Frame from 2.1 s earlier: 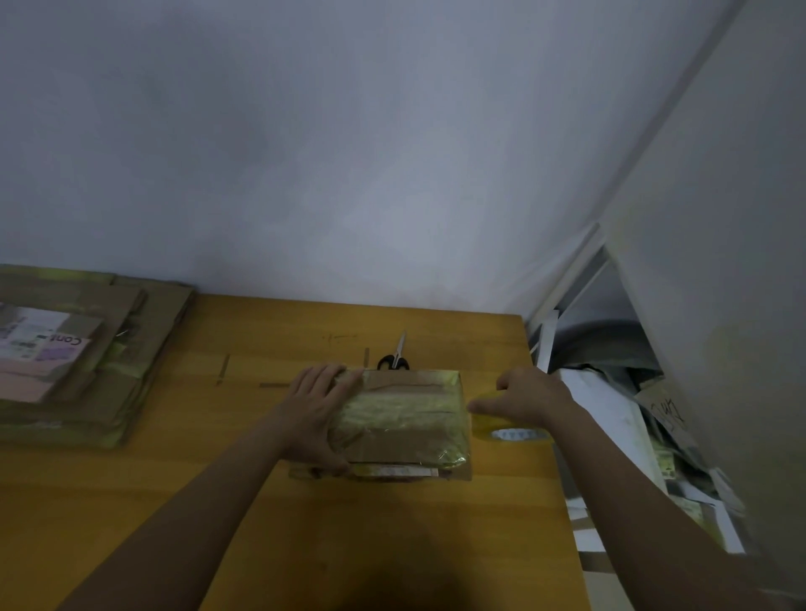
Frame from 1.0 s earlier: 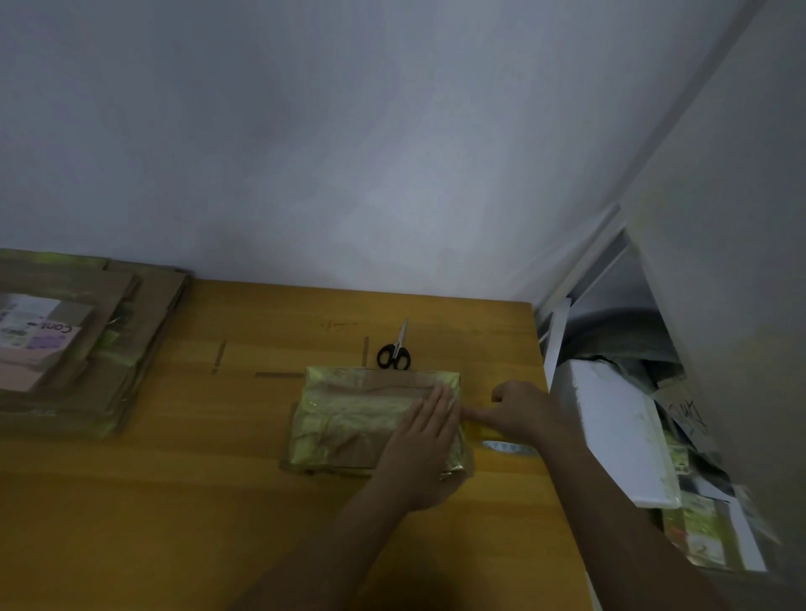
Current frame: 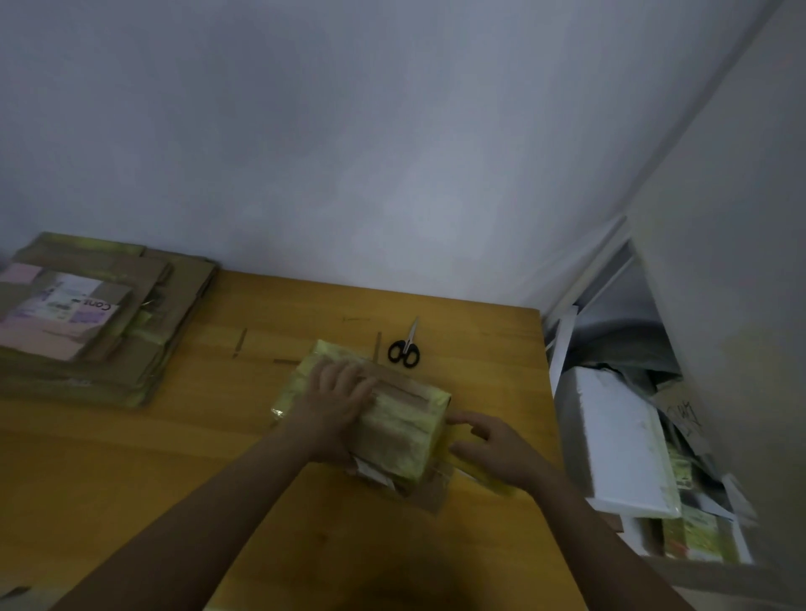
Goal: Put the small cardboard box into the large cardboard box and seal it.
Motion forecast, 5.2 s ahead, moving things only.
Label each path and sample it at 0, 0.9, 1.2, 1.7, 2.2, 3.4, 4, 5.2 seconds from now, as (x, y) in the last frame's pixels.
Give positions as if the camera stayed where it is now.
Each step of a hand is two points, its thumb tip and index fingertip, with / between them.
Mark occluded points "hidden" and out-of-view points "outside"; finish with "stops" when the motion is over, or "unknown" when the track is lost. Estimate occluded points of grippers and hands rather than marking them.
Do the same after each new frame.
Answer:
taped cardboard box: (365, 418) (332, 332) (331, 323) (324, 325) stops
roll of yellowish packing tape: (485, 464) (419, 421) (387, 402) (372, 414) (389, 456) (390, 459) (388, 455) (386, 451)
black-handled scissors: (407, 345) (407, 345) (407, 345) (407, 345) (407, 345) (421, 372) (430, 407) (400, 392)
left hand: (361, 464)/(379, 369) (329, 400)/(413, 340) (339, 368)/(388, 329) (366, 328)/(356, 298) (355, 328)/(337, 298) (385, 435)/(360, 414) (381, 435)/(362, 419) (380, 432)/(374, 425)
right hand: (447, 442)/(439, 416) (400, 384)/(397, 365) (380, 388)/(380, 355) (374, 386)/(378, 380) (389, 437)/(386, 418) (422, 382)/(433, 379) (420, 430)/(439, 407) (406, 409)/(422, 389)

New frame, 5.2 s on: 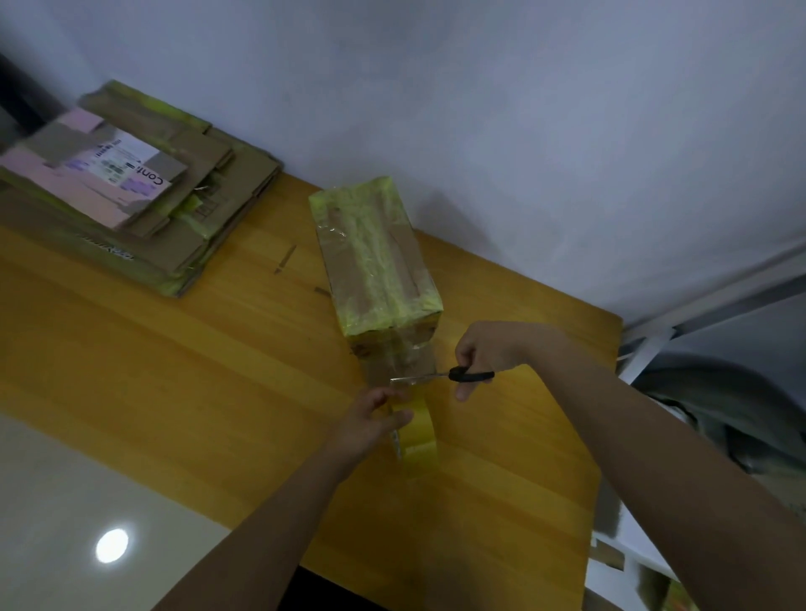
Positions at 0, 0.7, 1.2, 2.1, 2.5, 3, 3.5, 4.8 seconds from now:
roll of yellowish packing tape: (414, 431) (415, 429) (416, 445) (462, 478) stops
black-handled scissors: (450, 374) (468, 391) (466, 399) stops
left hand: (413, 408)/(409, 398) (414, 414)/(410, 407) (419, 433)/(417, 423) (356, 451)/(367, 423) (366, 371)/(379, 374) (416, 257)/(427, 235) (414, 268)/(424, 242) (411, 275)/(421, 248)
right hand: (450, 395)/(475, 377) (481, 403)/(482, 378) (419, 430)/(425, 406) (417, 504)/(412, 471) (434, 439)/(440, 409) (420, 338)/(420, 343) (418, 343)/(419, 342) (402, 355)/(393, 347)

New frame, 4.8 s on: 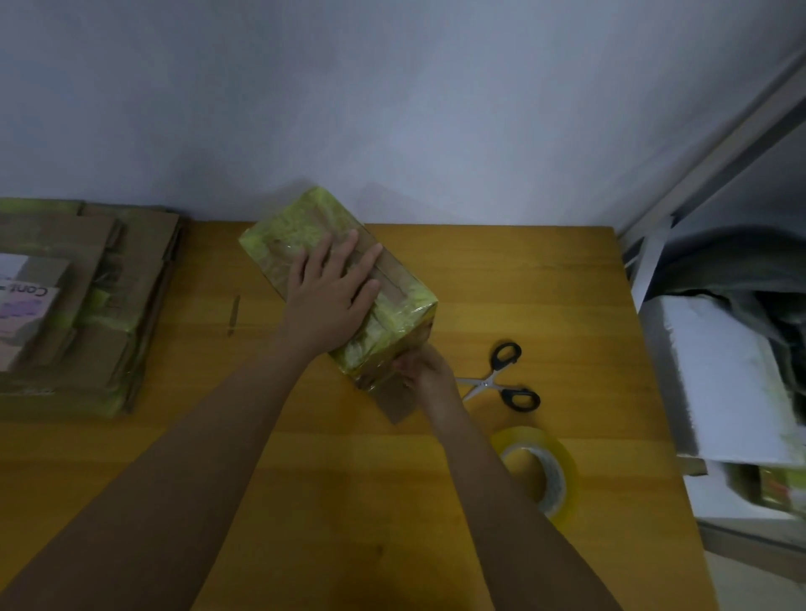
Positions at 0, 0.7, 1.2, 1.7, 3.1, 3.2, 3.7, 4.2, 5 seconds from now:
roll of yellowish packing tape: (528, 476) (534, 477) (557, 465) (557, 413) (542, 374) (546, 368) (565, 371) (535, 354) (515, 318)
left hand: (377, 280)/(375, 242) (453, 453)/(497, 410) (509, 485)/(508, 473) (520, 437)/(501, 437) (496, 367)/(494, 353) (502, 363)/(501, 330) (512, 367)/(508, 365) (500, 357)/(535, 314) (482, 384)/(525, 300)
right hand: (405, 368)/(392, 366) (490, 506)/(506, 465) (512, 506)/(526, 487) (506, 467)/(533, 453) (509, 408)/(514, 371) (506, 411)/(512, 369) (518, 425)/(519, 373) (494, 419)/(509, 359) (460, 387)/(486, 344)

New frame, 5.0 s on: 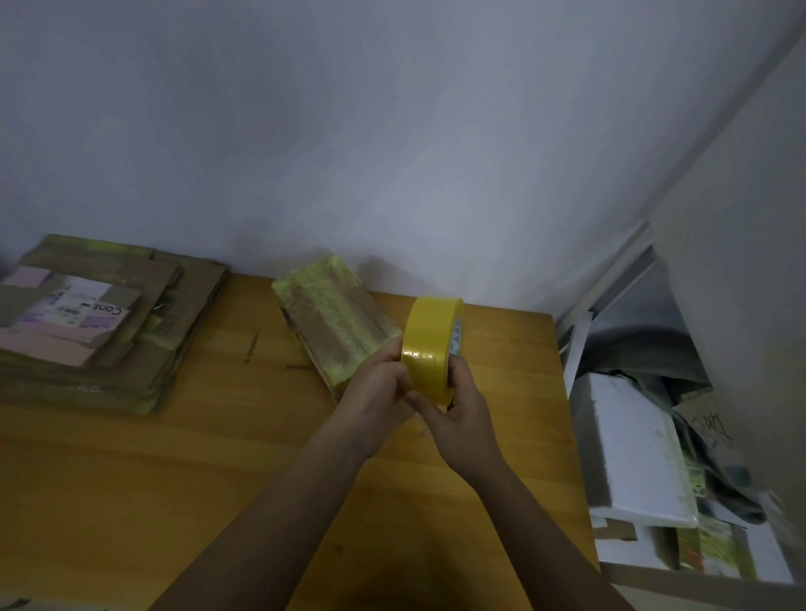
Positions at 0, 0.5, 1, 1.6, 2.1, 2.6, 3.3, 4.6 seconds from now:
roll of yellowish packing tape: (433, 349) (422, 348) (420, 351) (427, 352) (430, 353) (440, 362) (416, 380) (457, 389)
left hand: (415, 385)/(445, 344) (403, 356)/(435, 341) (398, 358)/(432, 342) (393, 361)/(392, 348) (383, 354)/(383, 359) (400, 361)/(395, 368) (394, 360)/(384, 362) (347, 328)/(344, 341)
right hand: (404, 389)/(420, 364) (394, 390)/(411, 364) (392, 392)/(409, 370) (394, 385)/(410, 371) (390, 386)/(414, 376) (400, 388)/(419, 383) (383, 396)/(404, 377) (434, 366)/(436, 358)

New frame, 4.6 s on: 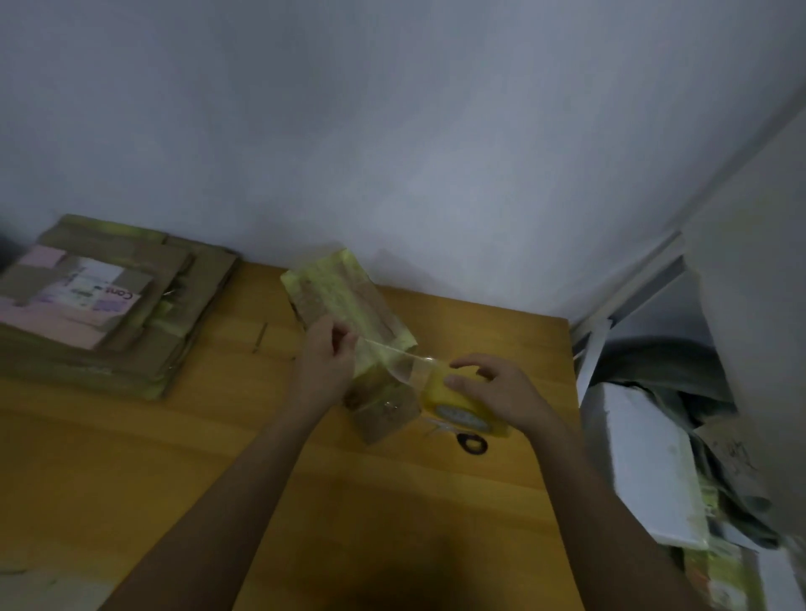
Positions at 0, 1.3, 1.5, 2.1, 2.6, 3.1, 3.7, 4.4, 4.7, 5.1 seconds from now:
roll of yellowish packing tape: (465, 399) (463, 335) (472, 334) (452, 322) (454, 329) (450, 334) (445, 348) stops
left hand: (354, 330)/(350, 343) (289, 340)/(297, 346) (298, 344)/(308, 353) (291, 370)/(295, 389) (302, 379)/(305, 398) (304, 384)/(308, 404) (335, 394)/(334, 408) (362, 331)/(355, 308) (393, 341)/(388, 321) (404, 336)/(404, 321)
right hand: (443, 374)/(445, 365) (434, 311)/(470, 329) (444, 316)/(452, 310) (401, 322)/(449, 311) (407, 328)/(445, 312) (405, 334)/(449, 326) (408, 338)/(440, 325) (409, 340)/(445, 331) (406, 341)/(441, 335) (430, 333)/(451, 344)

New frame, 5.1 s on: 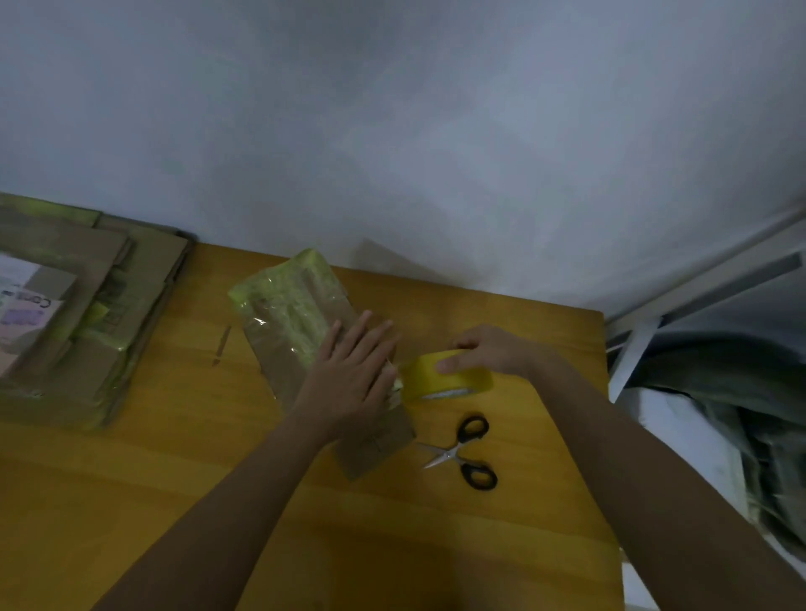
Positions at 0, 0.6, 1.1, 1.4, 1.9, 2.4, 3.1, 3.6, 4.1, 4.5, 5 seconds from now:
roll of yellowish packing tape: (445, 375) (463, 362) (460, 356) (462, 368) (458, 363) (462, 354) (467, 348) (465, 348) (465, 349) (471, 346) (490, 339)
black-handled scissors: (458, 452) (458, 452) (458, 452) (455, 452) (458, 445) (488, 448) (474, 397) (488, 401) (502, 429) stops
left hand: (391, 365)/(393, 336) (404, 362)/(395, 346) (437, 348)/(449, 345) (444, 349)/(460, 348) (454, 353)/(451, 350) (458, 345)/(458, 344) (461, 338)/(464, 337) (458, 342)/(461, 338) (461, 338)/(464, 336) (455, 341)/(451, 328) (403, 336)/(390, 338)
right hand: (424, 365)/(456, 361) (454, 347)/(453, 348) (487, 362)/(491, 352) (472, 471)/(468, 439) (475, 459)/(476, 428) (476, 460)/(485, 476) (457, 388)/(455, 435) (456, 415)/(477, 450) (481, 379)/(480, 392) (479, 339)/(470, 337) (462, 350)/(471, 348)

